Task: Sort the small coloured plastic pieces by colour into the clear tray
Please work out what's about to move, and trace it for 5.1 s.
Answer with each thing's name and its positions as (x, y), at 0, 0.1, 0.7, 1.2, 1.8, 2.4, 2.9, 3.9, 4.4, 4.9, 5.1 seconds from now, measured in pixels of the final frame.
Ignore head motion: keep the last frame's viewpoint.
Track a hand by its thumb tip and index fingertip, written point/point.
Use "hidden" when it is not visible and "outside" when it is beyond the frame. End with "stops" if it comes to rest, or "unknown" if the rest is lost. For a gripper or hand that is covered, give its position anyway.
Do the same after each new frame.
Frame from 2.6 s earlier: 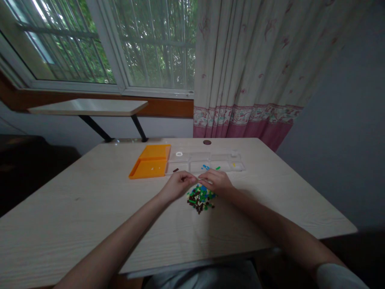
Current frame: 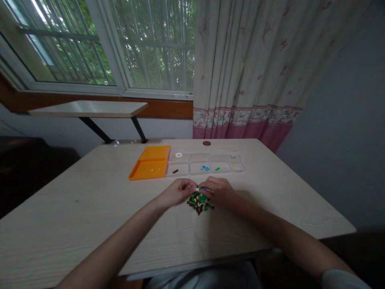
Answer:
small cream piece: (197, 189) (198, 189) (197, 183) (187, 173) (152, 166) (154, 172) stops
small green piece: hidden hidden hidden hidden hidden hidden (198, 186) (225, 163) (225, 168) stops
small green piece: hidden hidden hidden hidden hidden hidden hidden hidden (198, 189) (199, 191) (209, 179)
left hand: (199, 189)/(196, 193) (199, 189)/(196, 193) (196, 185)/(197, 183) (183, 175)/(185, 172) (153, 166)/(154, 165) (198, 189)/(198, 186) (195, 188)/(198, 185) (185, 193)/(187, 195) (194, 189)/(196, 192) (195, 193)/(197, 193) (189, 200)/(190, 201)
right hand: (201, 192)/(200, 188) (200, 192)/(200, 189) (203, 187)/(203, 186) (206, 195)/(206, 192) (207, 189)/(206, 190) (201, 185)/(201, 189) (201, 189)/(199, 186) (226, 165)/(224, 164) (202, 190)/(201, 188) (204, 192)/(202, 192) (212, 181)/(210, 181)

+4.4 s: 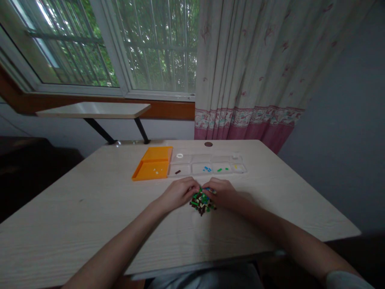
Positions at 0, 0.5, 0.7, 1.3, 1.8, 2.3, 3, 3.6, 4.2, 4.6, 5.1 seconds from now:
small green piece: (200, 189) (202, 191) (212, 180) (219, 169) (225, 167) stops
long green piece: hidden hidden hidden hidden hidden hidden (208, 178) (222, 163) (223, 168) stops
left hand: (197, 190)/(198, 192) (198, 193)/(200, 194) (191, 200)/(193, 201) (187, 203)/(189, 204) (189, 197)/(191, 199) (194, 192)/(197, 191) (192, 192)/(191, 192) (188, 195)/(190, 197) (198, 186)/(199, 190) (199, 189)/(200, 191) (199, 190)/(201, 189)
right hand: (205, 191)/(204, 189) (206, 192)/(204, 192) (214, 182)/(213, 182) (222, 171)/(220, 170) (227, 167)/(226, 167) (209, 186)/(207, 184) (212, 181)/(209, 178) (225, 167)/(224, 164) (208, 187)/(206, 185) (205, 190)/(204, 189) (205, 189)/(204, 189)

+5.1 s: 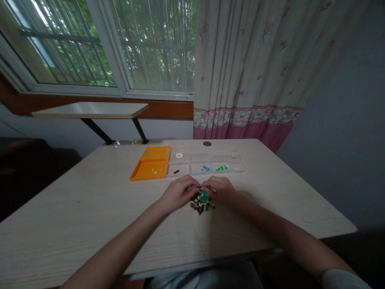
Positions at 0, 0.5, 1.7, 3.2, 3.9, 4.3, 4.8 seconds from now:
small brown piece: (200, 187) (189, 174) (168, 171) stops
small brown piece: hidden hidden hidden (188, 173) (177, 170) (173, 173) (173, 173)
left hand: (197, 190)/(199, 189) (186, 177)/(187, 175) (190, 188)/(192, 190) (184, 177)/(186, 174) (179, 174)/(180, 171) (199, 192)/(199, 188) (197, 192)/(199, 190)
right hand: (203, 189)/(203, 188) (201, 198)/(195, 195) (204, 196)/(199, 194) (215, 202)/(209, 197) (208, 188)/(208, 187) (200, 191)/(204, 191) (203, 193)/(202, 189)

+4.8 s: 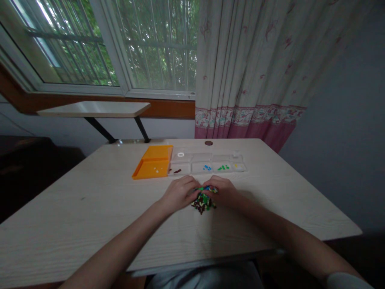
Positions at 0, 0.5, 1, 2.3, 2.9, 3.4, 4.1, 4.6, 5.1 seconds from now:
green plastic piece: (201, 189) (214, 173) (220, 165) (223, 166) stops
brown plastic piece: hidden hidden hidden hidden (200, 189) (198, 181) (176, 165) (174, 168) (174, 168)
left hand: (198, 192)/(201, 189) (193, 197)/(195, 199) (195, 199)/(196, 201) (191, 197)/(191, 198) (197, 190)/(200, 189) (195, 183)/(196, 182) (175, 167)/(174, 167) (194, 185)/(194, 182) (196, 189)/(198, 187)
right hand: (204, 193)/(204, 189) (216, 176)/(214, 174) (223, 168)/(221, 166) (208, 190)/(205, 190) (203, 193)/(202, 191) (206, 195)/(205, 195) (208, 201)/(207, 200) (205, 187)/(205, 189) (204, 191)/(202, 186)

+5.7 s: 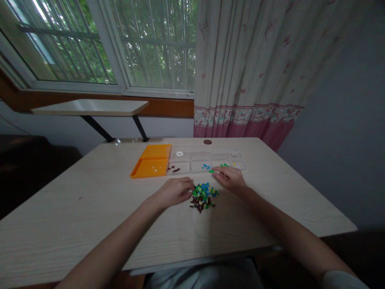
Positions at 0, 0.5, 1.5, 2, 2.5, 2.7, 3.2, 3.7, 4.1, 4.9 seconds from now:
green plastic piece: (211, 171) (225, 163) (225, 165) hidden hidden hidden hidden hidden hidden hidden
green plastic piece: hidden hidden (188, 194) (191, 189) (200, 185) (210, 174) (218, 165) (222, 164) (223, 166) hidden
left hand: (190, 193)/(194, 193) (188, 196)/(190, 197) (184, 196)/(186, 195) (189, 189)/(189, 192) (195, 184)/(196, 186) (191, 187)/(197, 185) (191, 188)/(195, 188) (192, 185)/(195, 186) (198, 185)/(198, 188) (199, 189)/(201, 186)
right hand: (214, 174)/(212, 171) (227, 164)/(226, 162) (213, 180)/(212, 181) (209, 187)/(206, 186) (205, 186)/(203, 183) (213, 177)/(210, 175) (221, 167)/(219, 164) (225, 164)/(223, 163) (204, 187)/(201, 182) (204, 188)/(203, 186)

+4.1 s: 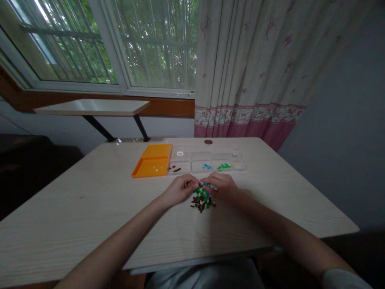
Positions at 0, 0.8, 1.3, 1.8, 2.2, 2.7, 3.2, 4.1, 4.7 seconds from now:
small brown piece: (200, 184) (200, 185) (191, 172) (191, 172) (176, 166) (175, 167) stops
blue plastic piece: hidden hidden hidden hidden hidden hidden (201, 184) (202, 182) (213, 169)
left hand: (199, 185)/(199, 187) (200, 188)/(202, 186) (190, 177)/(192, 174) (188, 176)/(190, 173) (175, 167)/(175, 167) (184, 175)/(186, 174) (199, 186)/(200, 185) (199, 185)/(199, 186) (190, 188)/(193, 188)
right hand: (205, 187)/(202, 182) (205, 188)/(204, 186) (209, 191)/(202, 186) (212, 190)/(204, 186) (212, 192)/(205, 188) (209, 190)/(205, 188) (203, 184)/(202, 185) (206, 185)/(203, 182) (216, 172)/(213, 168)

